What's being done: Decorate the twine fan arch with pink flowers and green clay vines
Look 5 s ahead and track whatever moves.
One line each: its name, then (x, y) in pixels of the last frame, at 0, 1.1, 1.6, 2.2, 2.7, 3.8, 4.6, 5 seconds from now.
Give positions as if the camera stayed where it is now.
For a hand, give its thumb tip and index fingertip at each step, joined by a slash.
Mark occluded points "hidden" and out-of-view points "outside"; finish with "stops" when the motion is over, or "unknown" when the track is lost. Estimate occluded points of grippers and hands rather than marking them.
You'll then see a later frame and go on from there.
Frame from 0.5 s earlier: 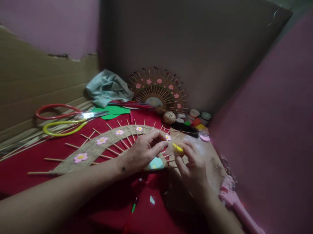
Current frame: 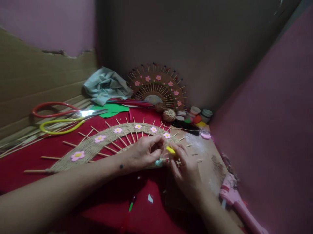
bag of yellow clay: (171, 151) (166, 158) (166, 169) (155, 174) (151, 180) (169, 168) (168, 166) (164, 170)
small yellow clay piece: hidden hidden hidden (163, 146) hidden hidden hidden (155, 150)
left hand: (162, 150)/(165, 150) (164, 153)/(163, 157) (162, 159)/(162, 164) (163, 144)/(160, 148) (169, 145)/(168, 146) (166, 144)/(163, 148) (169, 155)/(161, 161) (166, 157)/(160, 160)
right hand: (173, 156)/(167, 145) (166, 164)/(157, 150) (167, 158)/(160, 158) (156, 175)/(150, 180) (154, 184)/(153, 190) (172, 155)/(172, 154) (174, 149)/(174, 155) (168, 156)/(169, 159)

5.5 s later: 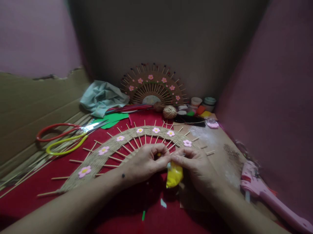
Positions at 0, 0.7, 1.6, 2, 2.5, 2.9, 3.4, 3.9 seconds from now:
twine fan arch with pink flowers: (137, 142) (137, 142) (137, 142) (137, 142) (137, 142) (137, 142) (130, 140) (131, 134)
bag of yellow clay: (174, 174) (174, 171) (202, 111) (204, 113) stops
left hand: (170, 159)/(167, 163) (172, 154)/(168, 161) (170, 147)/(166, 158) (173, 150)/(174, 151) (175, 159)/(171, 157) (171, 151)/(169, 155) (167, 150)/(168, 155) (163, 154)/(168, 155)
right hand: (171, 157)/(174, 160) (171, 154)/(172, 157) (206, 100)/(210, 100) (219, 158)/(221, 153) (209, 148)/(209, 143) (204, 144)/(206, 143) (198, 132)/(194, 134) (188, 136)/(189, 133)

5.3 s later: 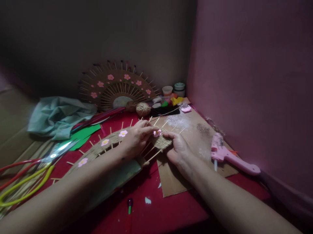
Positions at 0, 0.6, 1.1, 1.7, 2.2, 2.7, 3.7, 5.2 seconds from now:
twine fan arch with pink flowers: (112, 148) (109, 150) (109, 151) (108, 150) (99, 151) (108, 154) (105, 161) (100, 169)
left hand: (154, 131)/(160, 130) (157, 139)/(159, 134) (154, 139)/(156, 134) (155, 139)/(154, 130) (142, 140)/(143, 129) (159, 150)/(157, 135) (91, 212)/(109, 203) (82, 218)/(90, 208)
right hand: (162, 134)/(161, 129) (161, 135)/(161, 131) (161, 135)/(162, 132) (161, 134)/(161, 131) (161, 137)/(160, 132) (162, 137)/(162, 133) (165, 139)/(162, 131) (182, 158)/(182, 152)

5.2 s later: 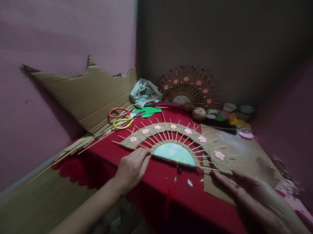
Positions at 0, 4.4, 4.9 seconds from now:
twine fan arch with pink flowers: (169, 136) (176, 128) (176, 128)
bag of green clay: (221, 119) (211, 144) (238, 150)
right hand: (230, 172)/(231, 167) (214, 141)/(221, 125) (234, 145)/(258, 129)

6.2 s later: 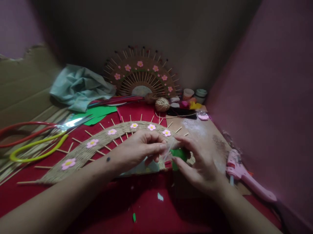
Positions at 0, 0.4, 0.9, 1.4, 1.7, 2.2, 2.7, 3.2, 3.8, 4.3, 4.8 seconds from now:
bag of green clay: (177, 157) (176, 157) (174, 171) (176, 157) (174, 155) (172, 152) (175, 154) (174, 151) (174, 153) (173, 157) (173, 155)
left hand: (168, 148)/(164, 155) (168, 152)/(167, 156) (170, 164)/(164, 170) (174, 167)/(169, 174) (176, 165)/(167, 172) (171, 165)/(168, 173) (177, 158)/(171, 166) (172, 161)/(167, 171) (168, 155)/(166, 165) (162, 152)/(161, 161) (161, 147)/(159, 147)
right hand: (179, 157)/(176, 137) (177, 158)/(174, 141) (174, 172)/(166, 158) (169, 171)/(178, 175) (173, 170)/(175, 178) (177, 166)/(182, 180) (176, 164)/(175, 176) (176, 160)/(177, 171) (181, 160)/(182, 171) (169, 164)/(169, 140) (172, 157)/(165, 143)

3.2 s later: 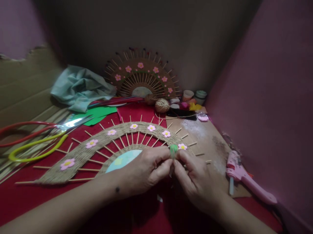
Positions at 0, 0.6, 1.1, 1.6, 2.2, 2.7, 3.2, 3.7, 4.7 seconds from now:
bag of green clay: (174, 151) (174, 154) (173, 158) (172, 156) (174, 159) (174, 159) (176, 160) stops
left hand: (172, 162)/(166, 172) (167, 156)/(165, 166) (161, 152)/(160, 161) (161, 147)/(158, 148) (165, 156)/(163, 162) (168, 155)/(170, 160) (168, 156)/(171, 162) (166, 151)/(168, 156) (166, 154)/(171, 160)
right hand: (175, 161)/(177, 172) (181, 160)/(182, 172) (168, 165)/(169, 141) (171, 158)/(165, 144) (167, 167)/(164, 143) (174, 151)/(169, 150) (170, 153)/(169, 152) (173, 150)/(173, 149) (172, 151)/(171, 150)

